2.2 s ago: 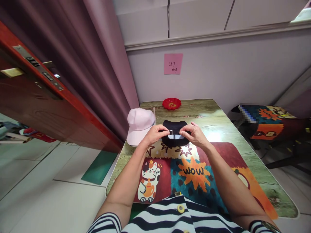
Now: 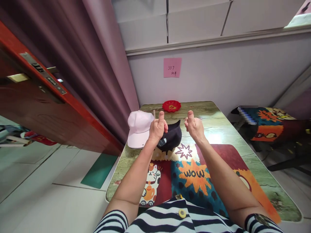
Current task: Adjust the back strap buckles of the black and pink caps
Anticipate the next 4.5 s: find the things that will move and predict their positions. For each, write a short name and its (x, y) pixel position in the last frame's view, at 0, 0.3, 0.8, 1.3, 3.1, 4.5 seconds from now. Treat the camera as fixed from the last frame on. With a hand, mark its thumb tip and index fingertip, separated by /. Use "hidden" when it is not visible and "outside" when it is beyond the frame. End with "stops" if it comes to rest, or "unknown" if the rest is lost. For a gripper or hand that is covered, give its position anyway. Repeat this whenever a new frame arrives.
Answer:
black baseball cap: (171, 136) (167, 137) (182, 138) (176, 134) (222, 130) (222, 130)
left hand: (161, 113)/(167, 130) (152, 134)/(156, 131) (145, 130)/(157, 135) (168, 140)/(171, 139) (177, 155)/(177, 155) (178, 158)/(179, 159)
right hand: (187, 114)/(183, 128) (184, 133)/(172, 124) (190, 114)/(191, 118) (198, 136)/(188, 139) (233, 142)/(244, 142) (186, 133)/(184, 137)

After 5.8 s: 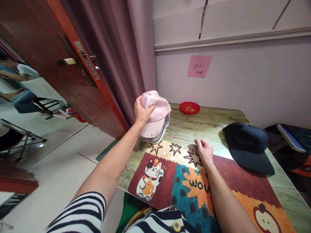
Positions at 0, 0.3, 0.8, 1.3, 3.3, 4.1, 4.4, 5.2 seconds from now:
pink baseball cap: (155, 113) (175, 116) (188, 131) (191, 138) (193, 141) (195, 144) (196, 145) (196, 147)
left hand: (154, 107)/(144, 97) (174, 110)/(160, 99) (188, 125)/(174, 113) (168, 123)/(177, 127) unknown
right hand: (196, 139)/(195, 142) (191, 141)/(183, 136) (196, 137)/(196, 129) (205, 137)/(204, 128) (201, 138)/(199, 134) (205, 132)/(203, 133) (206, 134)/(205, 136) (201, 134)/(200, 138)

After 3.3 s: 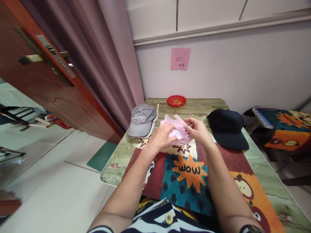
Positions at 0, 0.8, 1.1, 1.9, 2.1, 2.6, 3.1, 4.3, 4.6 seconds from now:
right hand: (183, 127)/(182, 124) (184, 120)/(184, 122) (184, 121)/(185, 124) (181, 121)/(182, 126) (179, 122)/(180, 126) (181, 122)/(182, 127) (180, 121)/(183, 128) (178, 123)/(181, 130) (179, 126)/(182, 132)

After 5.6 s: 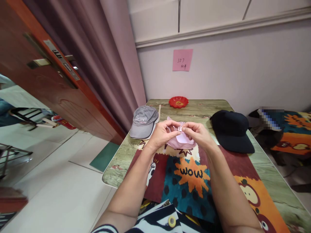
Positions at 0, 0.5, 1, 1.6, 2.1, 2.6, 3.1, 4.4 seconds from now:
pink baseball cap: (181, 137) (180, 137) (179, 138) (178, 138) (176, 137) stops
left hand: (181, 133)/(181, 127) (179, 134)/(180, 128) (179, 132)/(179, 126) (178, 127)/(176, 130) (175, 126)/(174, 128) (167, 127)/(166, 128) (172, 126)/(170, 121) (176, 124)/(176, 125)
right hand: (181, 128)/(182, 133) (178, 129)/(181, 132) (177, 127)/(180, 126) (175, 131)/(175, 127) (176, 130)/(177, 127) (178, 133)/(175, 127) (177, 133)/(174, 128) (176, 130)/(172, 123)

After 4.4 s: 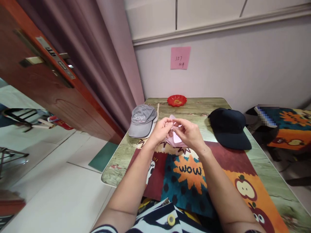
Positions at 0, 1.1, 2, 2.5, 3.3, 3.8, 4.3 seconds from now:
pink baseball cap: (175, 134) (180, 135) (183, 136) stops
left hand: (174, 124)/(175, 124) (180, 131)/(179, 126) (183, 131)/(183, 126) (181, 129)/(181, 126) (181, 130)/(183, 128) (180, 130)/(183, 129) (183, 131)/(186, 131)
right hand: (175, 130)/(171, 122) (183, 120)/(184, 122) (184, 122)/(185, 124) (185, 127)/(187, 129) (186, 127)/(187, 128) (186, 128)/(186, 130) (187, 130)/(188, 133)

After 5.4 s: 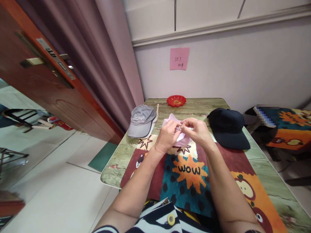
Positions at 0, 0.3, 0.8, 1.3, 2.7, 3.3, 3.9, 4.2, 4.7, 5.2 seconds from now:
right hand: (182, 127)/(184, 130) (181, 125)/(182, 128) (181, 125)/(182, 127) (182, 129)/(183, 131) (180, 125)/(183, 126) (179, 125)/(181, 128) (177, 129)/(177, 125) stops

